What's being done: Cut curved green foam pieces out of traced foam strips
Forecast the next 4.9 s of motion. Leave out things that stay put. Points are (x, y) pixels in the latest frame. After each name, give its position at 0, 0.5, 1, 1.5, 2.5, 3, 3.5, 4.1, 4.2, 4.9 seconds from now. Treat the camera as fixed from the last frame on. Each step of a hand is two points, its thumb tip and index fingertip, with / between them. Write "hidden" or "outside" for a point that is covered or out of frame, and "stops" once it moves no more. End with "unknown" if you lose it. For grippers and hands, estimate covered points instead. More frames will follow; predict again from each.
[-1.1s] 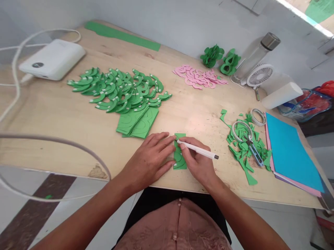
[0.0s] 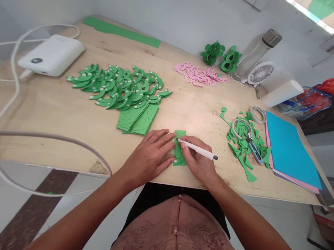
white pen: (198, 149) (200, 153) (201, 155) (202, 155) (203, 147) (200, 146) (200, 147) (204, 147) (204, 147) (208, 148)
right hand: (184, 145)/(178, 141) (185, 147)/(179, 144) (187, 149)/(180, 146) (187, 150)/(181, 147) (185, 145)/(181, 144) (184, 144)/(178, 144) (185, 144)/(178, 144) (187, 144)/(182, 144) (188, 144)/(183, 144) (190, 145)/(185, 142)

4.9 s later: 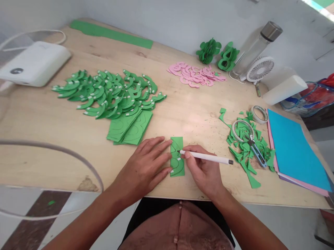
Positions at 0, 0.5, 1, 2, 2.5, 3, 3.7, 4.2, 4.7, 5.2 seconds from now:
white pen: (206, 157) (197, 199) (194, 201) (193, 199) (194, 198) (208, 179) (199, 174) (197, 174) (198, 176) (201, 178)
left hand: (168, 166)/(173, 159) (168, 167)/(172, 160) (170, 168)/(173, 159) (171, 172)/(172, 161) stops
right hand: (187, 154)/(181, 151) (184, 179)/(175, 169) (183, 181)/(176, 170) (183, 180)/(176, 170) (182, 181)/(175, 169) (189, 173)/(181, 166) (180, 168)/(175, 164) (179, 167)/(174, 165) (181, 169)/(176, 165) (184, 170)/(179, 166)

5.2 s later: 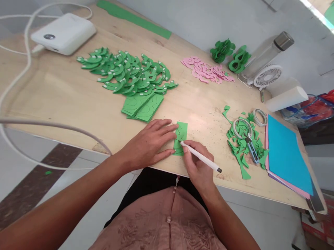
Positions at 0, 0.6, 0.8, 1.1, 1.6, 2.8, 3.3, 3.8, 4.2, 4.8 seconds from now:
white pen: (200, 157) (204, 159) (204, 160) (205, 161) (205, 163) (197, 175) (205, 162) (202, 159) stops
right hand: (186, 148)/(182, 145) (189, 151)/(184, 148) (189, 151)/(184, 149) (189, 153)/(185, 151) (189, 154)/(185, 152) (186, 157)/(181, 147) (188, 154)/(184, 149) (184, 153)/(181, 153) stops

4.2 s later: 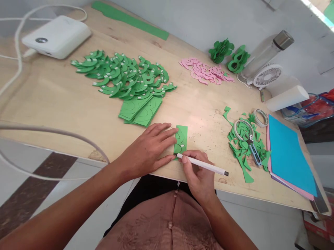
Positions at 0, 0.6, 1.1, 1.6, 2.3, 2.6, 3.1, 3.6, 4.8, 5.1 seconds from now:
white pen: (202, 165) (203, 165) (207, 165) (209, 165) (211, 172) (203, 172) (193, 168) (193, 166) (183, 156) (192, 157)
rectangular green foam strip: (181, 142) (181, 143) (181, 143) (181, 143) (182, 144) (183, 146) (183, 148) (184, 148) (182, 140) (189, 142)
curved green foam template: (177, 147) (178, 147) (177, 148) (178, 148) (179, 148) (179, 150) (179, 151) (180, 149) (178, 144) (186, 145)
left hand: (173, 154)/(176, 145) (174, 155)/(176, 145) (173, 155)/(176, 144) (174, 155)/(177, 145) (174, 156)/(179, 145) (172, 151)/(177, 145) (171, 148)/(173, 148) (172, 150)/(173, 148) (172, 150)/(174, 146) (187, 142)/(183, 132)
right hand: (185, 158)/(181, 158) (186, 158)/(182, 158) (190, 157)/(186, 157) (191, 157)/(188, 157) (199, 157)/(194, 148) (198, 158)/(192, 147) (192, 157)/(187, 147) (191, 158)/(187, 147) (185, 149)/(186, 142) unknown

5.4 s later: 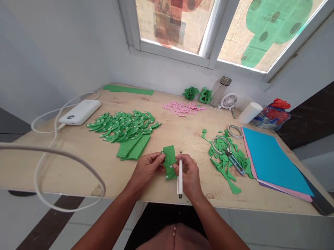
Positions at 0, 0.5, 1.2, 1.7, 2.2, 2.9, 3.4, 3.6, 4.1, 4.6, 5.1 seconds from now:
white pen: (181, 176) (184, 177) (187, 174) (188, 171) (189, 172) (190, 174) (193, 174) (194, 173) (194, 171) (195, 176) (192, 181)
rectangular green foam strip: (170, 162) (172, 164) (172, 163) (174, 163) (175, 164) (175, 166) (176, 166) (177, 165) (177, 164) (172, 158) (170, 157)
curved green foam template: (168, 165) (169, 167) (169, 166) (172, 167) (173, 167) (173, 169) (174, 170) (175, 169) (174, 168) (171, 161) (169, 160)
left hand: (169, 156)/(169, 162) (171, 155)/(171, 163) (171, 155)/(171, 162) (173, 155)/(174, 161) (174, 156)/(175, 160) (174, 157)/(175, 161) (175, 160)/(176, 165) (174, 164)/(175, 171) (175, 165)/(174, 171) (169, 159)/(169, 165) (169, 160)/(168, 163)
right hand: (174, 165)/(175, 161) (177, 163)/(175, 161) (179, 162)/(179, 159) (177, 160)/(181, 153) (178, 161)/(181, 155) (178, 162)/(181, 157) (178, 162)/(183, 158) (179, 161)/(184, 157) (179, 160)/(183, 155) (182, 162)/(184, 158) (183, 170)/(184, 162)

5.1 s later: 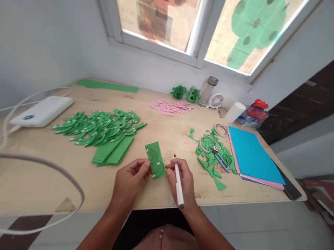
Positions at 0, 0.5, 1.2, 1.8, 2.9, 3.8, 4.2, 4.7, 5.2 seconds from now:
white pen: (178, 183) (185, 190) (177, 183) (184, 180) (202, 180) (227, 156) stops
rectangular green foam strip: (156, 160) (155, 160) (154, 160) (164, 155) (161, 161) (156, 163) (157, 163) (155, 163) (160, 161)
curved green foam template: (154, 164) (153, 163) (154, 164) (151, 164) (159, 144) (159, 149) (159, 149) (157, 147) (157, 143)
blue-handled scissors: (220, 159) (220, 159) (220, 159) (220, 159) (220, 159) (220, 159) (220, 157) (219, 157) (203, 162)
left hand: (154, 163)/(153, 167) (152, 163)/(151, 165) (151, 163)/(151, 167) (149, 163)/(148, 164) (164, 167)/(159, 171) (160, 170)/(153, 172) (160, 170)/(154, 173) (157, 171)/(153, 174) (160, 166)/(156, 171)
right hand: (170, 173)/(171, 165) (179, 178)/(177, 171) (165, 173)/(166, 166) (173, 167)/(175, 162) (196, 168)/(195, 161) (228, 150)/(220, 147) (219, 158)/(219, 157) (218, 158)/(220, 161) (203, 154)/(204, 160)

